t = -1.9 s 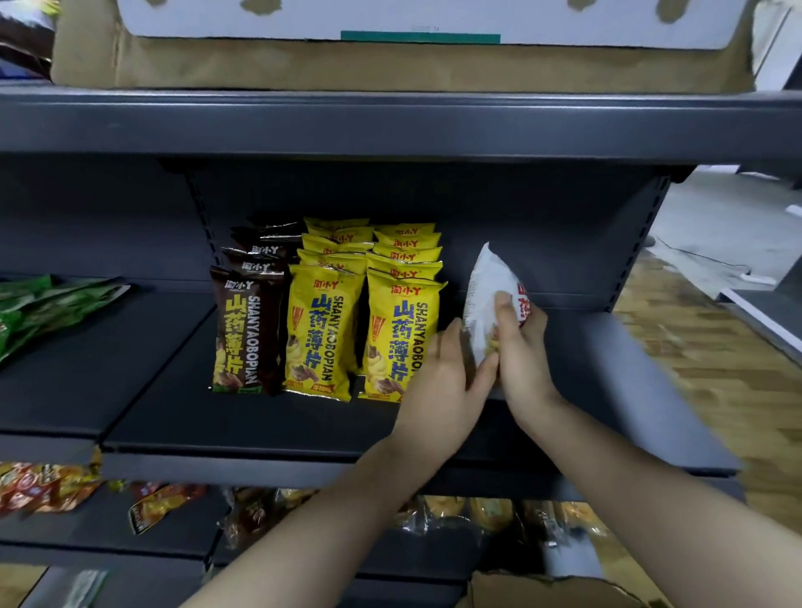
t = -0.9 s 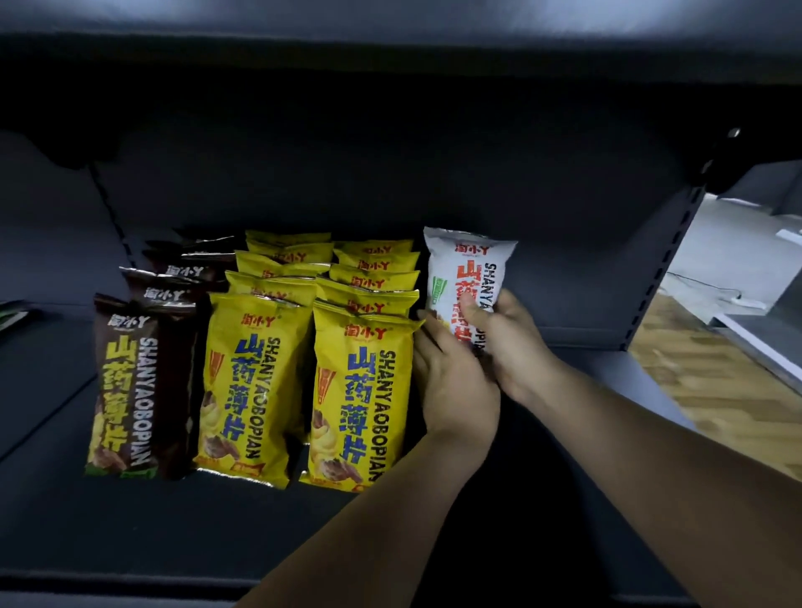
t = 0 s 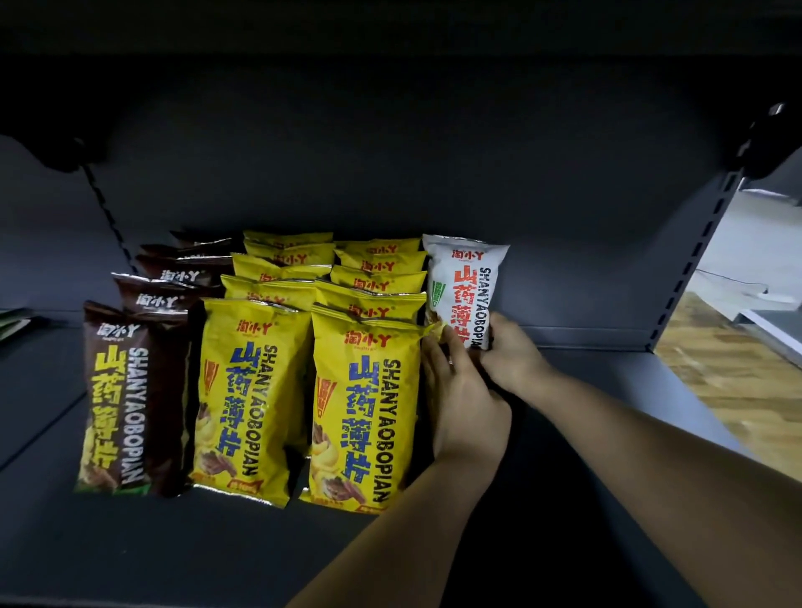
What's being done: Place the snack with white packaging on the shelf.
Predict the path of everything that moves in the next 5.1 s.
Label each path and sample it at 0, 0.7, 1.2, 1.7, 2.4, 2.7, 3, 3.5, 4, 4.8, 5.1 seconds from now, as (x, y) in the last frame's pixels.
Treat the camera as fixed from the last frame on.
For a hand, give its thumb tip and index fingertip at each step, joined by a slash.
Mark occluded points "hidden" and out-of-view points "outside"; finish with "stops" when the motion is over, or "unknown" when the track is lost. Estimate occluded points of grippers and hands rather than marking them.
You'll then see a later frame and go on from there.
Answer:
yellow snack bag: (361, 410) (361, 410) (364, 408) (369, 392) (364, 399) (373, 381) stops
yellow snack bag: (248, 401) (248, 401) (247, 381) (256, 381) (254, 392) (253, 385) (266, 385) (247, 392) stops
dark brown snack bag: (133, 401) (133, 401) (133, 401) (133, 401) (141, 384) (155, 371) (157, 374) (146, 370) (142, 391) stops
left hand: (475, 378)/(441, 319) (476, 397)/(495, 360) (267, 450)/(214, 386) (296, 440)/(206, 380) (165, 463)/(108, 406) (192, 425)/(86, 376) (193, 426)/(91, 369) (180, 416)/(59, 372) outside/(339, 604) outside outside
right hand: (457, 347)/(458, 328) (484, 320)/(461, 325) (336, 507)/(376, 387) (347, 457)/(362, 391) (375, 401)/(395, 344) (254, 483)/(231, 389) (268, 469)/(238, 392) (245, 471)/(253, 444) outside outside outside

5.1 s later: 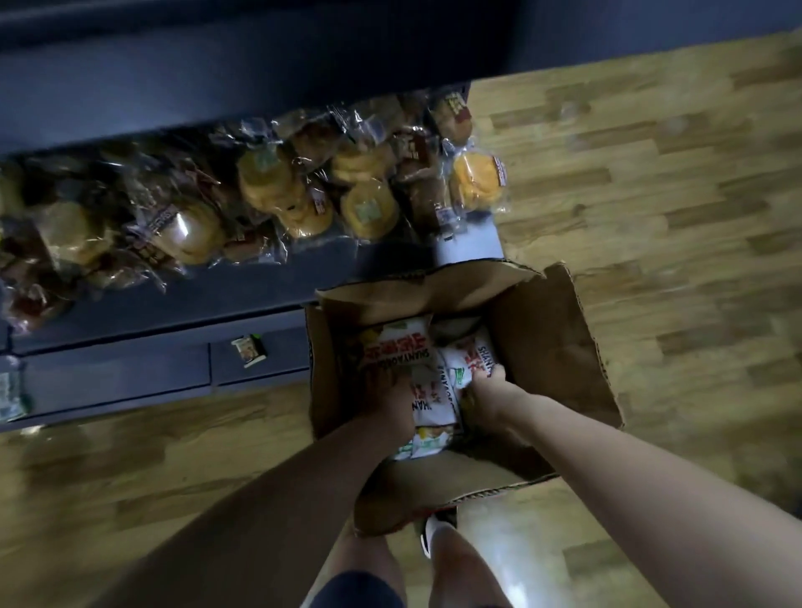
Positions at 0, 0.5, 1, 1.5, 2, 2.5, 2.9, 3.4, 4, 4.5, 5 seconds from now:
white snack bag: (424, 396) (421, 391) (418, 380) (415, 353) (422, 356) (400, 360) (289, 360) hidden hidden outside outside
white snack bag: (469, 374) (465, 367) (468, 370) (460, 375) (473, 388) (494, 373) (501, 357) hidden outside outside outside
left hand: (406, 398)/(399, 369) (414, 427)/(379, 370) (426, 406)/(393, 368) (429, 365)/(389, 338) (441, 371)/(381, 355) (423, 372)/(338, 336) (346, 380)/(214, 366) unknown
right hand: (469, 406)/(471, 380) (461, 393)/(487, 365) (461, 379)/(496, 367) (465, 390)/(467, 377) (439, 384)/(450, 366) (475, 386)/(480, 352) (474, 355)/(491, 341) unknown

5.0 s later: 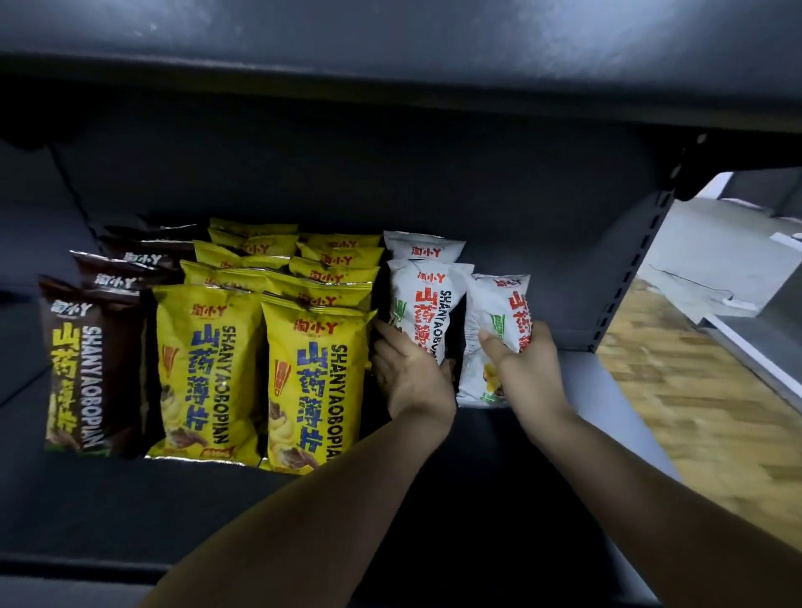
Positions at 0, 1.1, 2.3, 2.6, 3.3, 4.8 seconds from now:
white snack bag: (426, 316) (431, 266) stops
white snack bag: (495, 338) (477, 353) (427, 323) (425, 324) (424, 330) (426, 354)
left hand: (449, 360)/(372, 326) (500, 417)/(453, 343) (435, 373)/(375, 337) (441, 391)/(379, 334) (444, 400)/(416, 344) (345, 375)/(305, 326)
right hand: (482, 327)/(499, 323) (456, 333)/(452, 325) (427, 293)/(444, 308) (429, 304)/(425, 313) (413, 345)/(435, 342) (327, 398)/(346, 346)

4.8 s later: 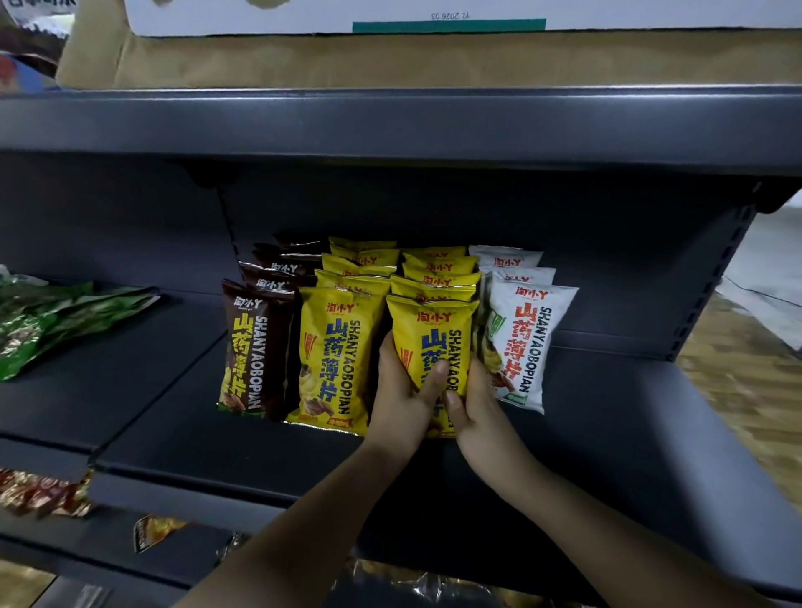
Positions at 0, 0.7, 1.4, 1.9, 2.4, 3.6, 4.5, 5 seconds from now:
left hand: (449, 361)/(414, 321) (455, 375)/(410, 332) (448, 376)/(415, 335) (427, 383)/(400, 355) (347, 411)/(309, 356) outside outside outside
right hand: (440, 376)/(447, 338) (492, 347)/(518, 333) (483, 335)/(503, 331) (499, 353)/(537, 322) (397, 424)/(441, 359) outside outside outside

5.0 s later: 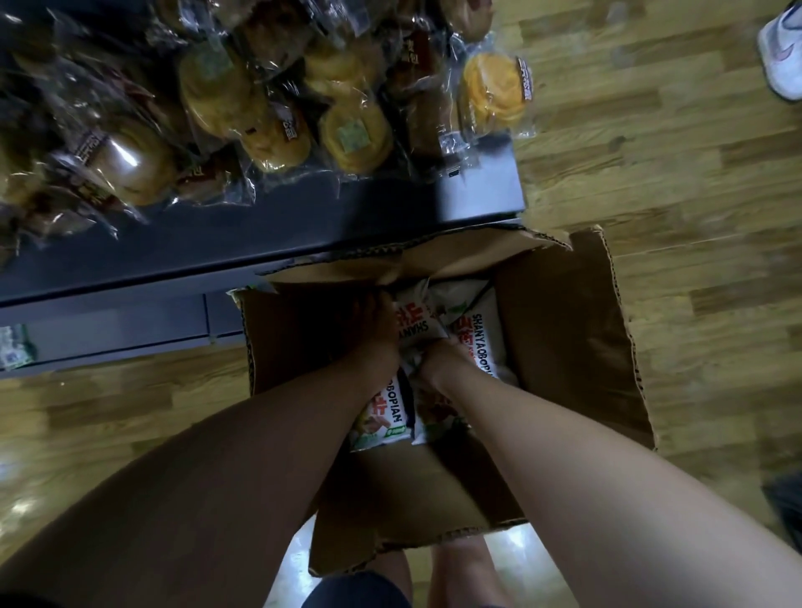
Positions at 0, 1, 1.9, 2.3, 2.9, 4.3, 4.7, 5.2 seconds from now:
white snack bag: (409, 321) (398, 337) (110, 364) hidden hidden hidden hidden hidden
white snack bag: (435, 395) (479, 346) (566, 483) hidden hidden hidden hidden hidden
left hand: (385, 329)/(374, 282) (423, 334)/(396, 321) (245, 398)/(89, 267) unknown
right hand: (405, 366)/(430, 347) (457, 329)/(509, 323) (472, 383)/(502, 290) unknown

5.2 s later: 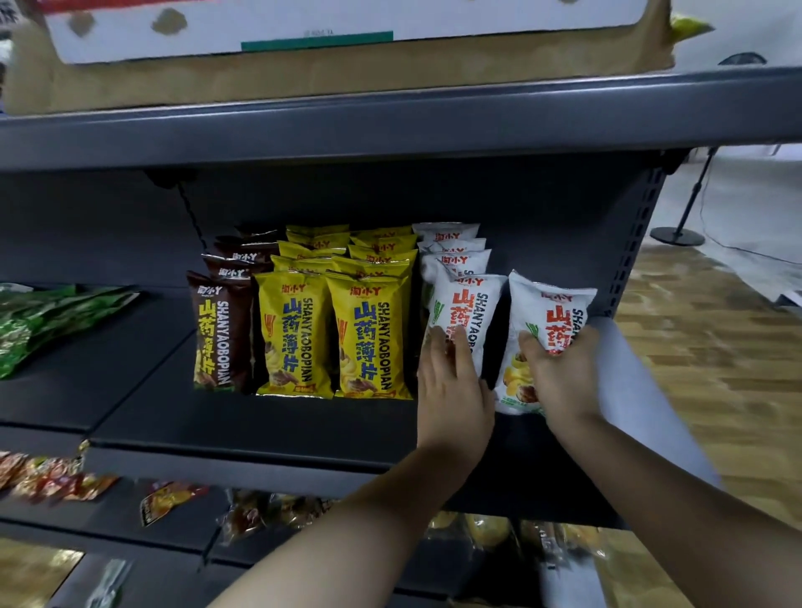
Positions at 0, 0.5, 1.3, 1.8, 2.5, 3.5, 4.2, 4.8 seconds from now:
white snack bag: (461, 321) (455, 271) stops
white snack bag: (543, 343) (476, 332) (458, 328) (459, 327) (455, 339) (451, 335) stops
left hand: (479, 376)/(456, 338) (494, 392)/(454, 316) (483, 374)/(417, 313) (476, 371)/(417, 328) (402, 368)/(339, 322) (401, 365)/(340, 314) (403, 363)/(336, 313) (382, 449)/(371, 409)
right hand: (526, 331)/(551, 327) (464, 324)/(486, 320) (447, 320)/(452, 307) (442, 330)/(443, 324) (426, 355)/(453, 329) (416, 348)/(471, 330) (413, 348)/(466, 332) (436, 426)/(467, 388)

